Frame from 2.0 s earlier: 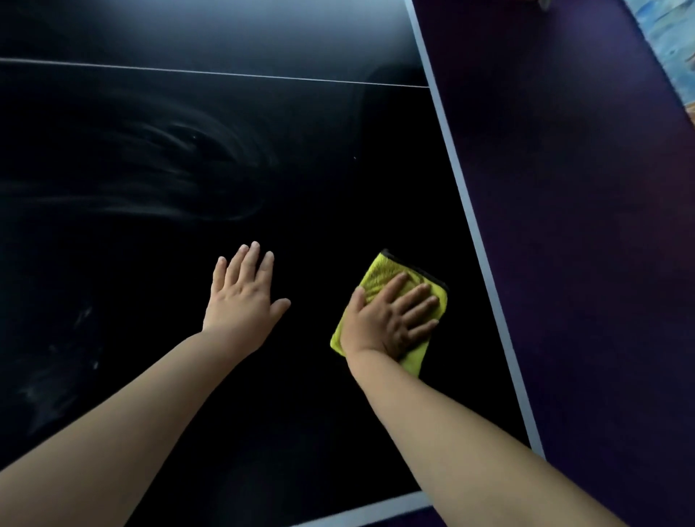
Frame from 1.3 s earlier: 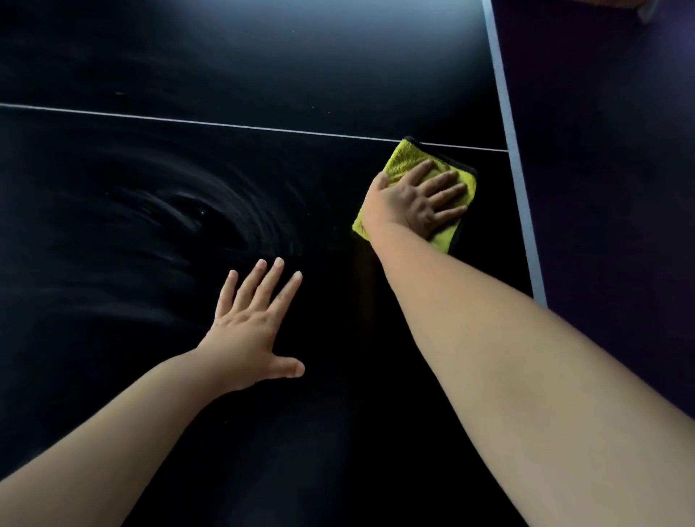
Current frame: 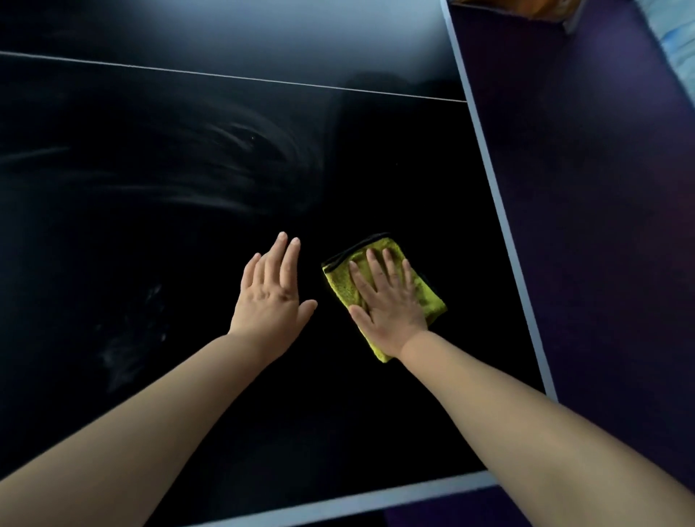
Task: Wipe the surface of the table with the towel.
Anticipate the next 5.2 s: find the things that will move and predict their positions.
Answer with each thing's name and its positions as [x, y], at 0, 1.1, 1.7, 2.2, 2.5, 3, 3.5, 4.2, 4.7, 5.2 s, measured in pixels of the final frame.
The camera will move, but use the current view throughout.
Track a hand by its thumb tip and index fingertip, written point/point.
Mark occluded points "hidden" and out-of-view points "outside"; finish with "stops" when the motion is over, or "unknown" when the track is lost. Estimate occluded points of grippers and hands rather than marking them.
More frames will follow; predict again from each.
yellow towel with black trim: [381, 291] [352, 420] [332, 172] [318, 85] [295, 75] [268, 171] [264, 336] [195, 454] [211, 239] [236, 114]
left hand: [317, 296]/[290, 232] [226, 336]/[209, 279] [238, 219]/[215, 144] [230, 222]/[216, 148] [225, 225]/[217, 147] [225, 229]/[213, 151] [165, 311]/[160, 290] [28, 371]/[44, 349] [82, 257]/[63, 203] [115, 222]/[99, 142]
right hand: [351, 303]/[355, 258] [313, 435]/[326, 374] [291, 160]/[333, 141] [290, 83]/[314, 57] [274, 82]/[270, 50] [251, 192]/[233, 151] [239, 362]/[233, 304] [149, 444]/[213, 400] [175, 230]/[226, 212] [204, 104]/[247, 91]

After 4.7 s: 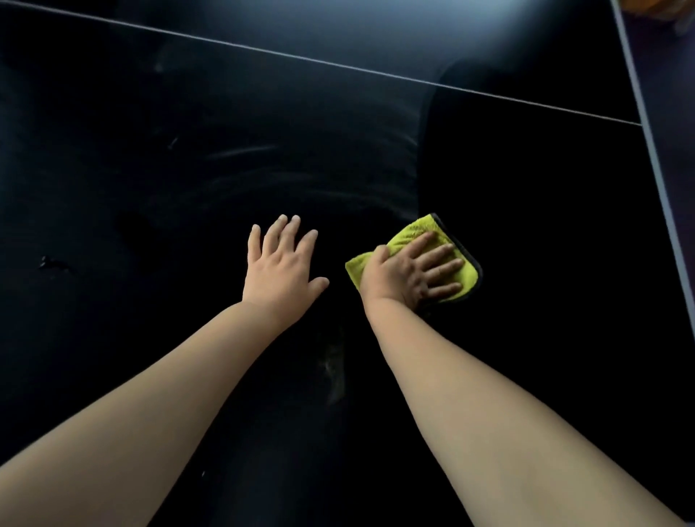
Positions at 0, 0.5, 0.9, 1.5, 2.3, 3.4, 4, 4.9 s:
yellow towel with black trim: [417, 261] [429, 131] [412, 80] [377, 179] [347, 487] [346, 186] [348, 71] [287, 182]
left hand: [328, 272]/[312, 219] [338, 236]/[327, 156] [334, 238]/[328, 155] [335, 241]/[326, 152] [211, 416]/[196, 337] [255, 219]/[234, 149] [254, 216]/[247, 128] [235, 225]/[219, 155]
right hand: [385, 248]/[432, 235] [402, 119]/[442, 109] [383, 81]/[399, 47] [357, 202]/[343, 154] [315, 520]/[325, 437] [308, 179]/[352, 150] [314, 68]/[339, 35] [264, 203]/[250, 153]

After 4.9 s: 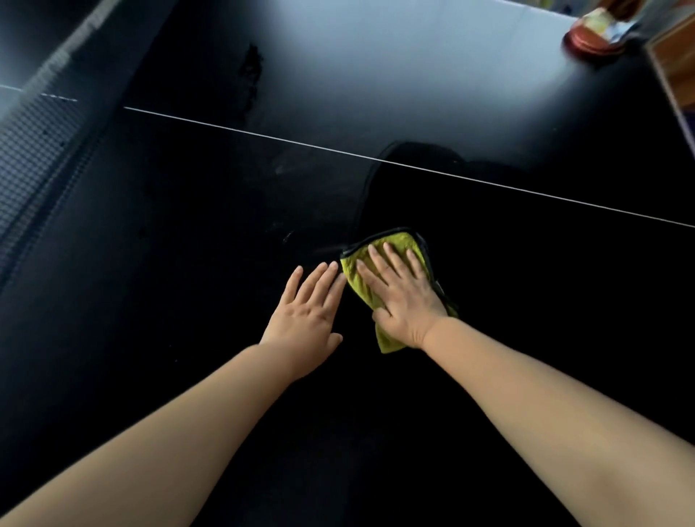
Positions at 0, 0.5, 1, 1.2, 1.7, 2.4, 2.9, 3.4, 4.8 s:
yellow towel with black trim: [393, 286] [353, 481] outside [290, 519] [342, 272] [363, 162] [304, 197] [242, 343] [234, 271]
left hand: [347, 327]/[343, 264] [230, 451]/[225, 375] [147, 509]/[146, 429] [158, 462]/[154, 391] [226, 304]/[207, 238] [223, 315]/[230, 224] [223, 318]/[230, 225] [180, 375]/[174, 284] [81, 308]/[63, 232]
right hand: [372, 305]/[359, 256] [325, 517]/[326, 429] outside [236, 513]/[301, 454] [306, 263]/[350, 237] [334, 159]/[358, 132] [282, 209]/[277, 167] [211, 362]/[209, 301] [202, 254]/[253, 241]

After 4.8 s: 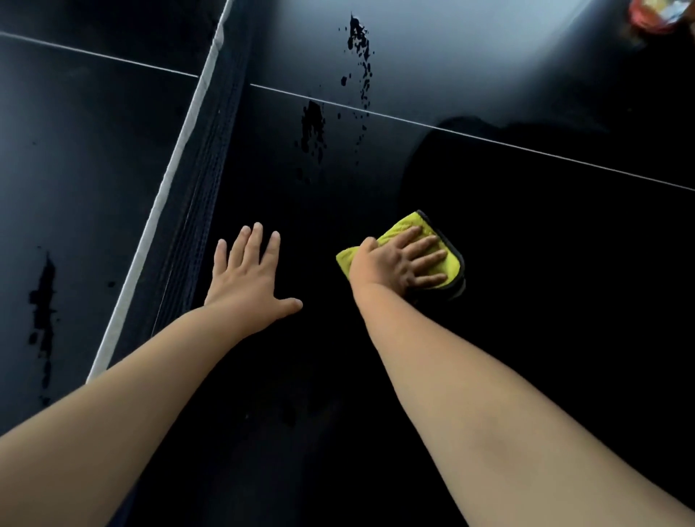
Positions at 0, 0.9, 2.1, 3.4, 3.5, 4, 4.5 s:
yellow towel with black trim: [405, 256] [398, 127] [321, 490] [324, 132] [319, 116] [292, 161] [239, 339]
left hand: [303, 298]/[272, 226] [302, 297]/[281, 203] [155, 468]/[165, 464] [207, 192]/[213, 162] [206, 193]/[213, 165] [168, 251]/[169, 174] [65, 342]/[73, 253]
right hand: [374, 241]/[420, 228] [371, 131]/[377, 95] outside/[294, 444] [293, 127]/[326, 102] [288, 113]/[316, 85] [269, 175]/[261, 128] [206, 363]/[211, 293]

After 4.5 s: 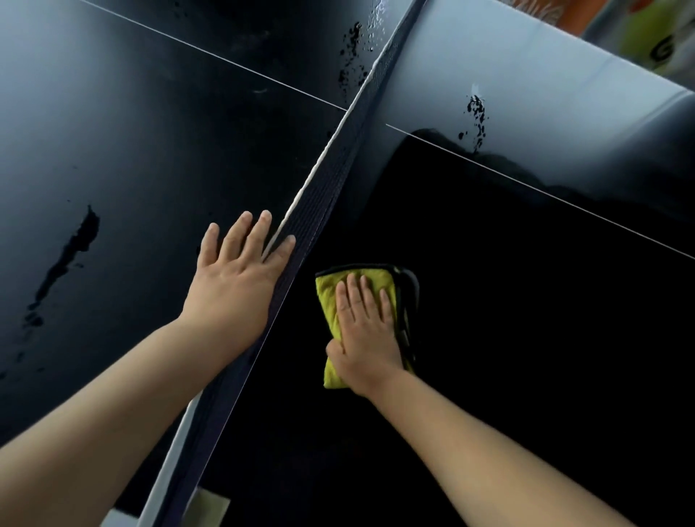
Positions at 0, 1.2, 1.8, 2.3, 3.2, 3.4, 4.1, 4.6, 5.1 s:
yellow towel with black trim: [361, 324] [391, 140] [338, 274] [273, 459] outside outside outside outside [285, 485]
left hand: [267, 283]/[293, 219] [286, 249]/[294, 204] [224, 351]/[254, 287] [174, 486]/[208, 409] outside/[206, 475] outside/[232, 483] outside outside outside/[179, 520]
right hand: [333, 336]/[343, 280] [369, 139]/[374, 116] [312, 287]/[310, 239] [240, 489]/[220, 421] outside/[256, 497] outside/[251, 504] outside outside/[517, 518] [240, 492]/[255, 428]

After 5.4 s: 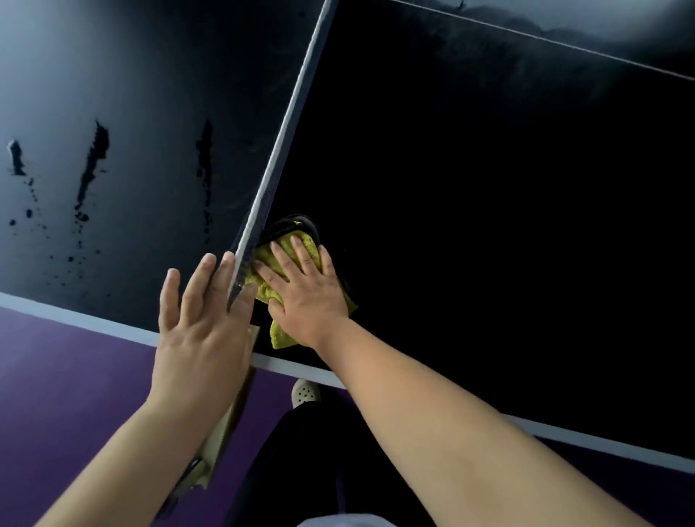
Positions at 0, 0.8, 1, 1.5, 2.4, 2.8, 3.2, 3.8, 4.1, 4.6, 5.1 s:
yellow towel with black trim: [295, 284] [617, 282] [610, 279] [430, 226] [425, 184] [605, 202] [565, 187] [332, 117] [365, 103] [577, 127] [580, 126]
left hand: [248, 321]/[241, 289] [431, 305]/[426, 269] [404, 281]/[400, 243] [262, 202]/[272, 156] [362, 199]/[365, 159] [453, 215]/[459, 184] [415, 167]/[427, 158] [289, 104]/[297, 101] [339, 105]/[343, 102] [469, 141]/[476, 118] [420, 107]/[426, 83]
right hand: [268, 298]/[258, 259] [592, 279]/[605, 249] [583, 270]/[600, 242] [400, 223]/[419, 192] [405, 186]/[408, 149] [581, 196]/[595, 173] [543, 175]/[565, 152] [303, 116]/[306, 83] [348, 105]/[344, 73] [558, 124]/[568, 96] [562, 116]/[579, 91]

